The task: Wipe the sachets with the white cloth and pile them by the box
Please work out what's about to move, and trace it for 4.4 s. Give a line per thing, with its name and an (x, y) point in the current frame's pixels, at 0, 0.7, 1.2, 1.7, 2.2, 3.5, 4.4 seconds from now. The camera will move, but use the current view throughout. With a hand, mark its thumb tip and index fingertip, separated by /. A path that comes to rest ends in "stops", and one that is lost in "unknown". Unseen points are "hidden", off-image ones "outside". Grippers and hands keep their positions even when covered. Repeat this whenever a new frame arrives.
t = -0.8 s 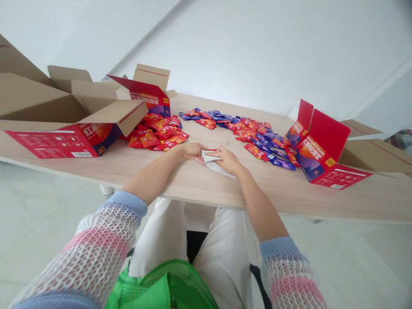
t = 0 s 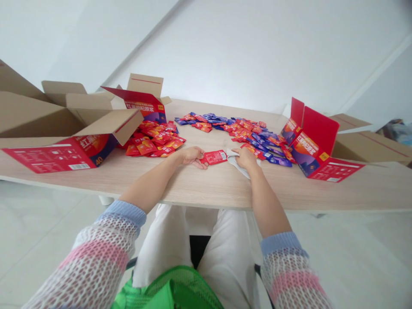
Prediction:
white cloth: (237, 160) (218, 161) (235, 160) (214, 157) (235, 157) (222, 156) (214, 158)
red sachet: (214, 157) (206, 159) (214, 156) (204, 160) (214, 156) (211, 156) (208, 156)
right hand: (236, 156)/(233, 149) (213, 156)/(213, 152) (235, 149)/(236, 146) (206, 159)/(205, 153) (225, 154)/(229, 153) (221, 160)/(215, 157) (210, 161)/(207, 156)

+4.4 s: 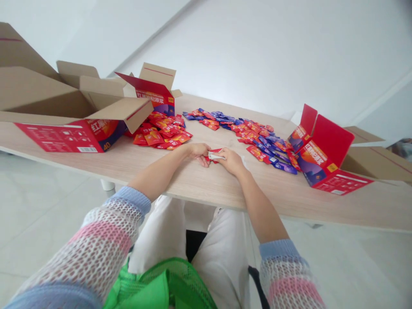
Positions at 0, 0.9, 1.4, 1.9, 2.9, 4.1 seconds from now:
white cloth: (220, 157) (229, 161) (234, 159) (253, 173) hidden (234, 159)
right hand: (216, 159)/(212, 154) (222, 160)/(219, 159) (225, 156)/(220, 152) (237, 160)/(234, 160) unknown

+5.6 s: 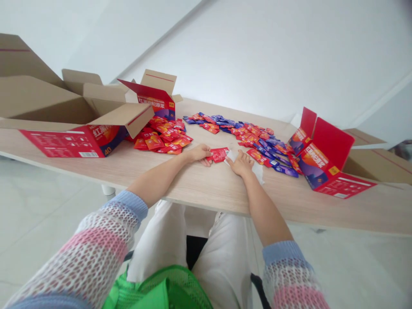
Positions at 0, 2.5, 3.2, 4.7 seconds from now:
white cloth: (243, 164) (240, 168) (242, 159) (215, 155)
small bunch of red sachets: hidden (207, 121) (218, 152) (205, 164)
left hand: (214, 156)/(213, 158) (208, 128)/(207, 118) (214, 145)/(216, 145) (214, 161)/(220, 151)
right hand: (227, 157)/(240, 151) (214, 166)/(225, 154) (247, 144)/(245, 147) (217, 153)/(219, 148)

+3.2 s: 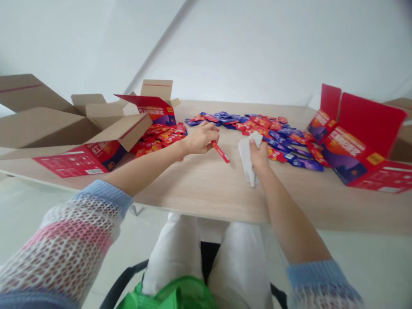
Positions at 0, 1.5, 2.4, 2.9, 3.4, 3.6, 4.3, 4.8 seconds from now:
white cloth: (248, 156) (213, 157) (224, 156) (219, 158) (243, 156) (216, 162) (242, 157) (220, 164)
small bunch of red sachets: (220, 152) (207, 167) (211, 162) (210, 165) (215, 161) (209, 168) (215, 159) (210, 165)
left hand: (214, 145)/(217, 145) (215, 163)/(222, 151) (211, 147)/(222, 152) (212, 147)/(222, 151) (214, 148)/(224, 157) (211, 147)/(222, 154) (212, 156)/(221, 155) (213, 154)/(222, 153)
right hand: (252, 139)/(252, 142) (218, 154)/(220, 148) (215, 163)/(216, 153) (216, 163)/(211, 154) (237, 149)/(233, 143) (217, 162)/(207, 156) (228, 155)/(224, 152) (220, 157)/(216, 147)

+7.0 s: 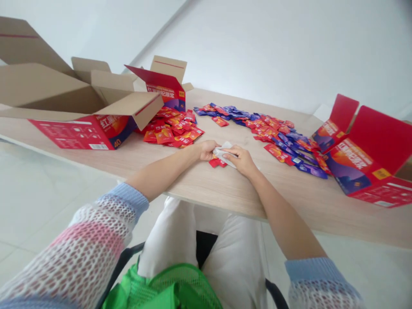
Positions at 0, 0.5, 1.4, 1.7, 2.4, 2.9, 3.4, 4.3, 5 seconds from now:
white cloth: (225, 154) (245, 155) (252, 154) (244, 157) (229, 159) (256, 155) (242, 158) (225, 159) (236, 154)
small bunch of red sachets: (218, 160) (224, 156) (225, 158) (223, 159) (223, 156) (222, 128) (227, 160) (220, 156) (221, 155)
left hand: (223, 150)/(230, 150) (226, 150)/(233, 153) (222, 153)/(231, 153) (224, 145)/(232, 152) (227, 149)/(232, 150) (218, 137)/(224, 130) (223, 159)/(229, 160) (217, 159)/(228, 140) (215, 165)/(219, 132)
right hand: (223, 156)/(220, 152) (235, 149)/(235, 149) (247, 144)/(244, 144) (233, 151)/(231, 148) (227, 167)/(223, 163) (247, 148)/(246, 146) (238, 153)/(236, 149) (224, 166)/(219, 161) (233, 155)/(229, 150)

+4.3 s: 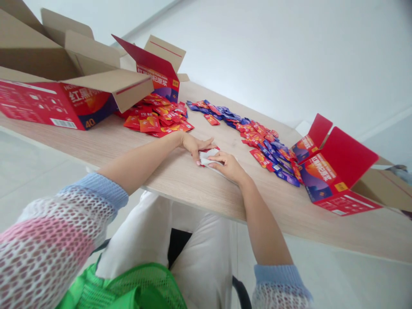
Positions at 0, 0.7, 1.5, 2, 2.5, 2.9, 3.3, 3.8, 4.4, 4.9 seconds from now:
white cloth: (211, 159) (223, 155) (224, 155) (223, 157) (210, 158) (224, 157) (221, 152) (228, 158) (211, 157) (227, 155)
small bunch of red sachets: (207, 155) (208, 153) (207, 155) (208, 155) (211, 150) (209, 155) (209, 155) (210, 154) (210, 147) (210, 154)
left hand: (203, 157)/(217, 140) (201, 163)/(210, 131) (201, 165)/(207, 132) (203, 167)/(208, 127) (205, 167)/(207, 125) (207, 167)/(207, 125) (207, 167)/(207, 126) (207, 167)/(208, 126) (206, 167)/(206, 124) (202, 162)/(210, 128)
right hand: (210, 166)/(205, 160) (220, 155)/(216, 150) (221, 152)/(219, 146) (220, 156)/(219, 151) (210, 160)/(206, 154) (224, 156)/(221, 149) (226, 155)/(219, 144) (226, 158)/(216, 152) (209, 161)/(209, 144) (222, 154)/(222, 148)

